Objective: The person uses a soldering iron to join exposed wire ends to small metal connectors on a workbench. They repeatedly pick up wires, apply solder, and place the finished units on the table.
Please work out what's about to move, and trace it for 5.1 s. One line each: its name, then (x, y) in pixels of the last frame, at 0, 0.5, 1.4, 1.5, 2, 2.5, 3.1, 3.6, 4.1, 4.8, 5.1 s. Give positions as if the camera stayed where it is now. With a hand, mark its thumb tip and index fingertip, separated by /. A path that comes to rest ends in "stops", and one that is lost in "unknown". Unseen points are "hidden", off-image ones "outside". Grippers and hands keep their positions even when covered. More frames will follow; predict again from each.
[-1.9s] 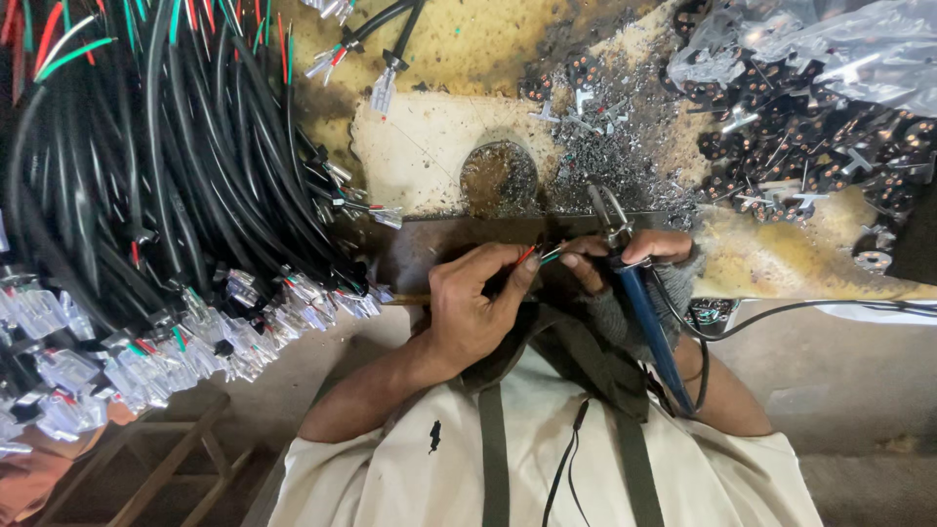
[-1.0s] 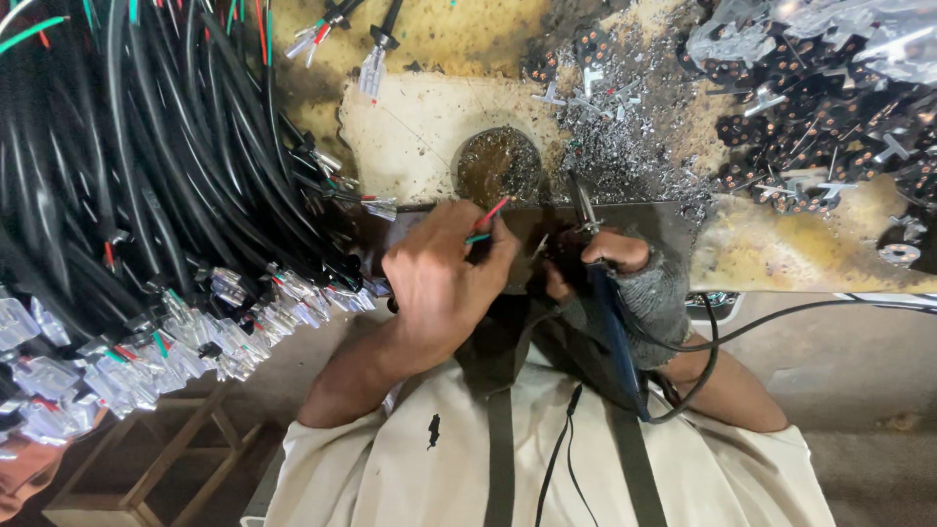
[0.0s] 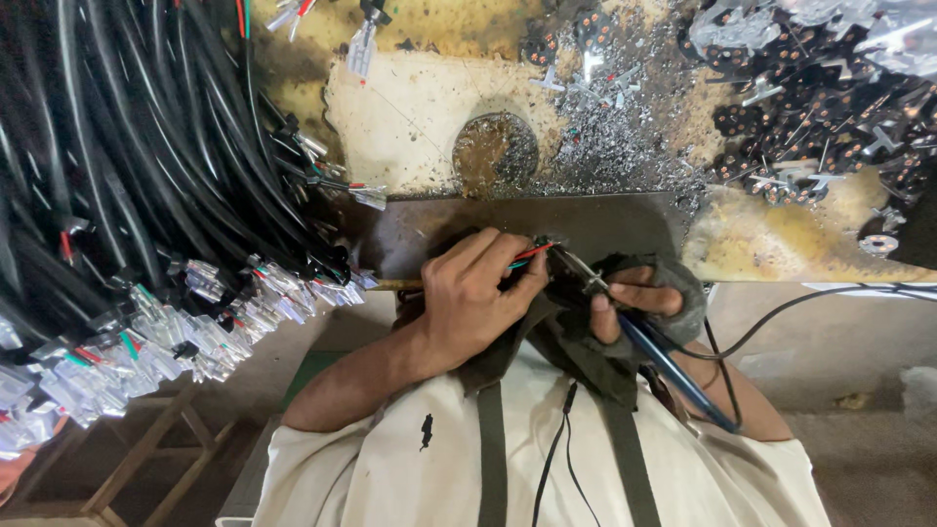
blue-handled soldering iron: (638, 329) (642, 332) (623, 337) (647, 332) (625, 279) (634, 281) (623, 283) (609, 292) (591, 292) (606, 302) (603, 337)
black cable with colored wires and clear terminals: (515, 261) (521, 260) (524, 260) (524, 259) (530, 253) (536, 249) (463, 224) (490, 265) (519, 269) (514, 261) (517, 254)
small black disc connector with metal tab: (545, 244) (545, 244) (545, 244) (545, 244) hidden hidden (497, 227) (526, 254) (536, 245) stops
left hand: (541, 255)/(525, 249) (541, 255)/(528, 249) (543, 254)/(527, 249) (543, 253)/(528, 250) (539, 266)/(525, 244) (538, 252)/(536, 235) (485, 197)/(467, 216) (514, 242)/(501, 246) (533, 278)/(537, 276) (532, 256)/(515, 253) (530, 255)/(514, 257)
right hand: (607, 287)/(632, 282) (603, 295)/(623, 301) (596, 311)/(617, 317) (617, 292)/(645, 289) (568, 242)/(526, 251) (550, 220)/(545, 203) (532, 247)/(525, 229) (532, 274)/(522, 239) (550, 260)/(555, 260) (571, 267)/(612, 243) (580, 306)/(592, 309)

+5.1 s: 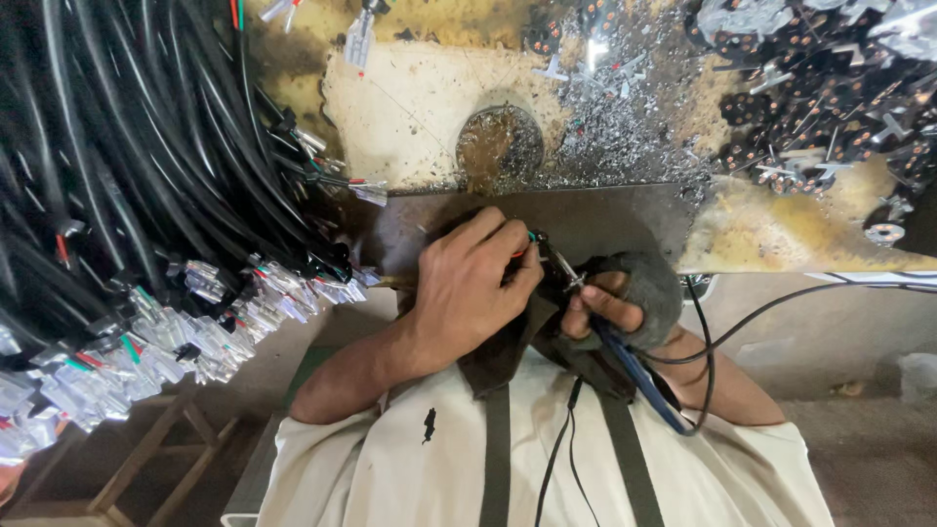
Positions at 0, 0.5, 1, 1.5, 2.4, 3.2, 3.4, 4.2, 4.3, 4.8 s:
blue-handled soldering iron: (606, 331) (624, 331) (660, 322) (621, 332) (605, 330) (697, 266) (706, 277) (625, 270) (626, 273) (619, 265)
small black disc connector with metal tab: hidden hidden hidden hidden hidden (635, 221) hidden hidden hidden (556, 230)
right hand: (583, 299)/(596, 302) (597, 276)/(611, 297) (616, 278)/(630, 267) (592, 308)/(606, 310) (569, 307)/(577, 307) (673, 240)/(710, 223) (636, 246)/(713, 240) (575, 249)/(623, 232) (568, 248)/(624, 228) (563, 230)/(616, 210)

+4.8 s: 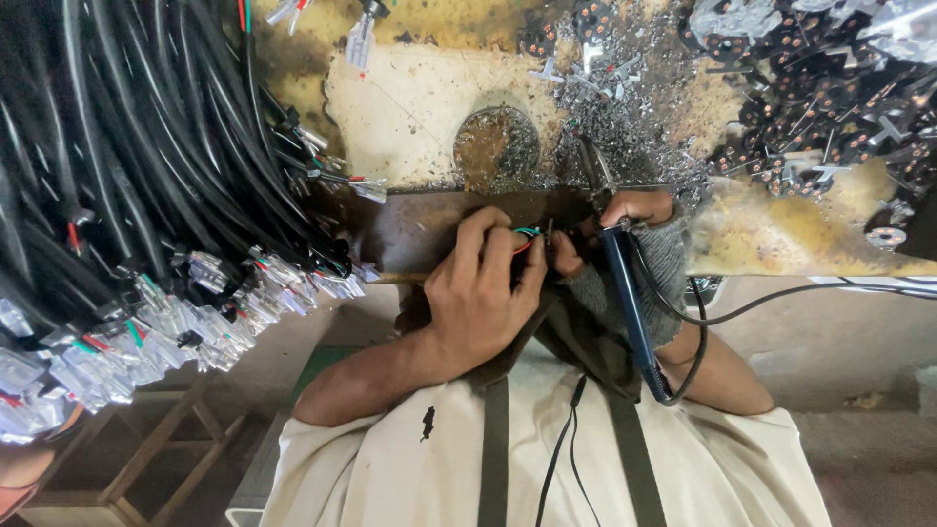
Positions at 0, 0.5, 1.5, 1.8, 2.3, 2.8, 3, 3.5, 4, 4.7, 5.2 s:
blue-handled soldering iron: (618, 266) (640, 268) (641, 254) (611, 268) (671, 266) (658, 261) (653, 266) (645, 258) (641, 264) (631, 279) (598, 282)
black cable with colored wires and clear terminals: (520, 243) (525, 249) (360, 86) outside stops
black cable with colored wires and clear terminals: hidden hidden hidden (336, 250) (525, 302) (519, 272) (506, 269) (510, 259) (518, 258) (491, 242) (481, 248)
small black disc connector with metal tab: (553, 230) (560, 229) (546, 217) (542, 213) (542, 213) (542, 213) (542, 213) (542, 213) (542, 213) (542, 213) (536, 233)
left hand: (535, 242)/(516, 241) (535, 243)/(532, 228) (274, 165)/(271, 93) (281, 201)/(268, 204) (509, 322)/(507, 299) (554, 261)/(549, 247) (534, 252)/(533, 235) (508, 257)/(533, 227) (530, 252)/(525, 234) (502, 227)/(495, 222) (520, 240)/(511, 230)
right hand: (563, 231)/(616, 212) (577, 232)/(637, 212) (591, 216)/(629, 200) (546, 235)/(577, 225) (607, 236)/(649, 207) (574, 243)/(640, 214) (572, 239)/(618, 209) (559, 239)/(565, 232) (570, 247)/(614, 226) (561, 246)/(612, 219) (539, 272)/(549, 268)

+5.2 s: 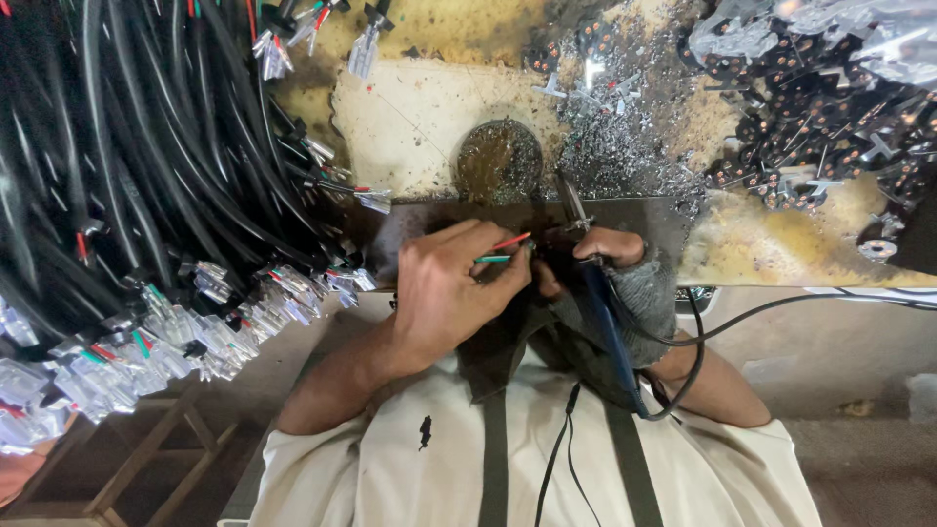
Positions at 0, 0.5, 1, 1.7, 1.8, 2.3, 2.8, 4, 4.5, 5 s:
blue-handled soldering iron: (597, 291) (613, 344) (635, 336) (634, 341) (622, 349) (664, 305) (615, 276) (608, 290) (570, 299) (594, 301)
black cable with colored wires and clear terminals: (483, 258) (501, 259) (506, 255) (508, 257) (508, 258) (509, 255) (501, 253) (468, 232) (482, 281) (490, 275)
small black disc connector with metal tab: (537, 243) (545, 247) (545, 247) (545, 247) (545, 247) (545, 247) hidden (521, 225) (531, 259) (529, 253)
left hand: (521, 250)/(512, 240) (536, 253)/(519, 247) (537, 253)/(520, 243) (539, 255)/(526, 245) (541, 256)/(526, 245) (539, 254)/(526, 244) (531, 257)/(516, 238) (490, 203)/(474, 223) (515, 252)/(506, 253) (519, 260)/(514, 252)
right hand: (539, 280)/(549, 277) (578, 308)/(595, 314) (603, 296)/(626, 301) (602, 300)/(621, 295) (595, 315)/(610, 322) (635, 275)/(674, 259) (543, 242)/(560, 234) (552, 255)/(598, 244) (533, 275)/(532, 282) (542, 271)/(552, 258)

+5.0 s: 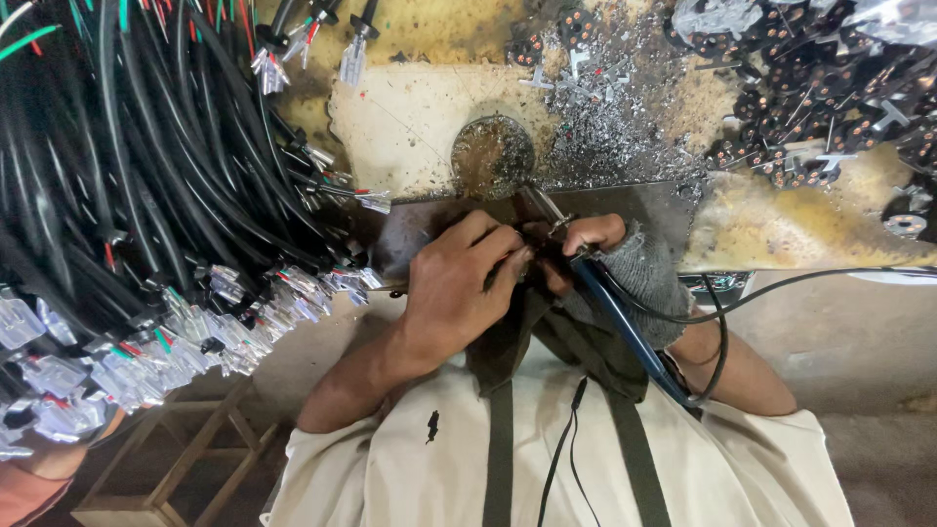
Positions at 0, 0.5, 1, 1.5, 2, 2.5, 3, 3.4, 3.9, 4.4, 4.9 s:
blue-handled soldering iron: (605, 293) (646, 319) (628, 300) (634, 335) (640, 338) (641, 332) (659, 325) (652, 325) (766, 220) (734, 239) (679, 260)
black cable with colored wires and clear terminals: (495, 269) (508, 266) (520, 264) (527, 263) (530, 264) (530, 259) (529, 257) (526, 258) (529, 250) (538, 247) (544, 238)
small black disc connector with metal tab: (533, 246) (542, 243) (542, 240) (547, 239) (549, 238) stops
left hand: (523, 254)/(518, 246) (532, 255)/(525, 254) (541, 250)/(528, 249) (545, 249)/(528, 252) (546, 249)/(529, 254) (549, 247)/(529, 254) (543, 243)/(524, 248) (543, 242)/(524, 249) (545, 242)/(526, 247) (549, 238)/(530, 241) (552, 237)/(533, 237)
right hand: (551, 264)/(560, 251) (612, 279)/(631, 266) (575, 270)/(606, 249) (604, 296)/(621, 299) (604, 302)/(625, 303) (610, 299)/(624, 299) (628, 277)/(640, 271) (619, 289)/(633, 286) (732, 161)/(768, 163) (685, 178)/(726, 180) (669, 208)/(647, 188)

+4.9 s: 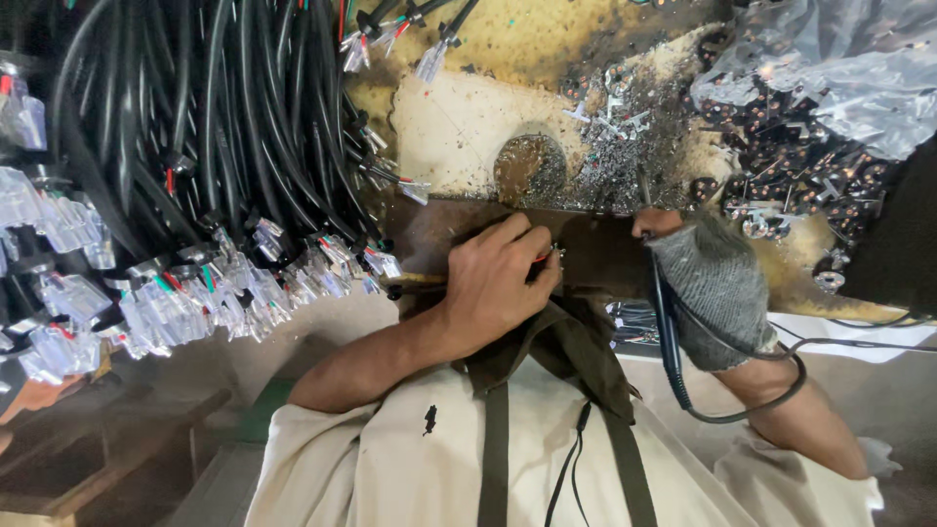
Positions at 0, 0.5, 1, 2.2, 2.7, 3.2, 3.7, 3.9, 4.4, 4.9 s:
blue-handled soldering iron: (662, 290) (701, 251) (611, 291) (662, 285) (683, 284) (673, 281) (670, 284) (659, 290) (622, 312) (623, 325)
black cable with colored wires and clear terminals: (536, 263) (534, 266) (526, 258) (424, 21) stops
black cable with colored wires and clear terminals: hidden hidden hidden (549, 279) (504, 276) (495, 272) (535, 299) (519, 307) (502, 269) (515, 263)
black cable with colored wires and clear terminals: hidden hidden hidden (331, 249) (372, 253) (342, 243) hidden hidden hidden hidden
left hand: (555, 258)/(538, 256) (553, 257)/(534, 259) (547, 253)/(527, 248) (507, 300)/(530, 278) (432, 301)/(401, 306) (340, 286)/(323, 298) (556, 308)/(536, 295) (513, 325)/(505, 338) (540, 252)/(538, 256) (548, 254)/(549, 247)
right hand: (656, 245)/(641, 226) (641, 230)/(695, 192) (563, 257)/(610, 240) (613, 255)/(657, 245) (614, 248)/(675, 236) (606, 251)/(669, 233) (605, 260)/(659, 240) (586, 267)/(647, 243) (548, 262)/(533, 247) (592, 317)/(519, 287)

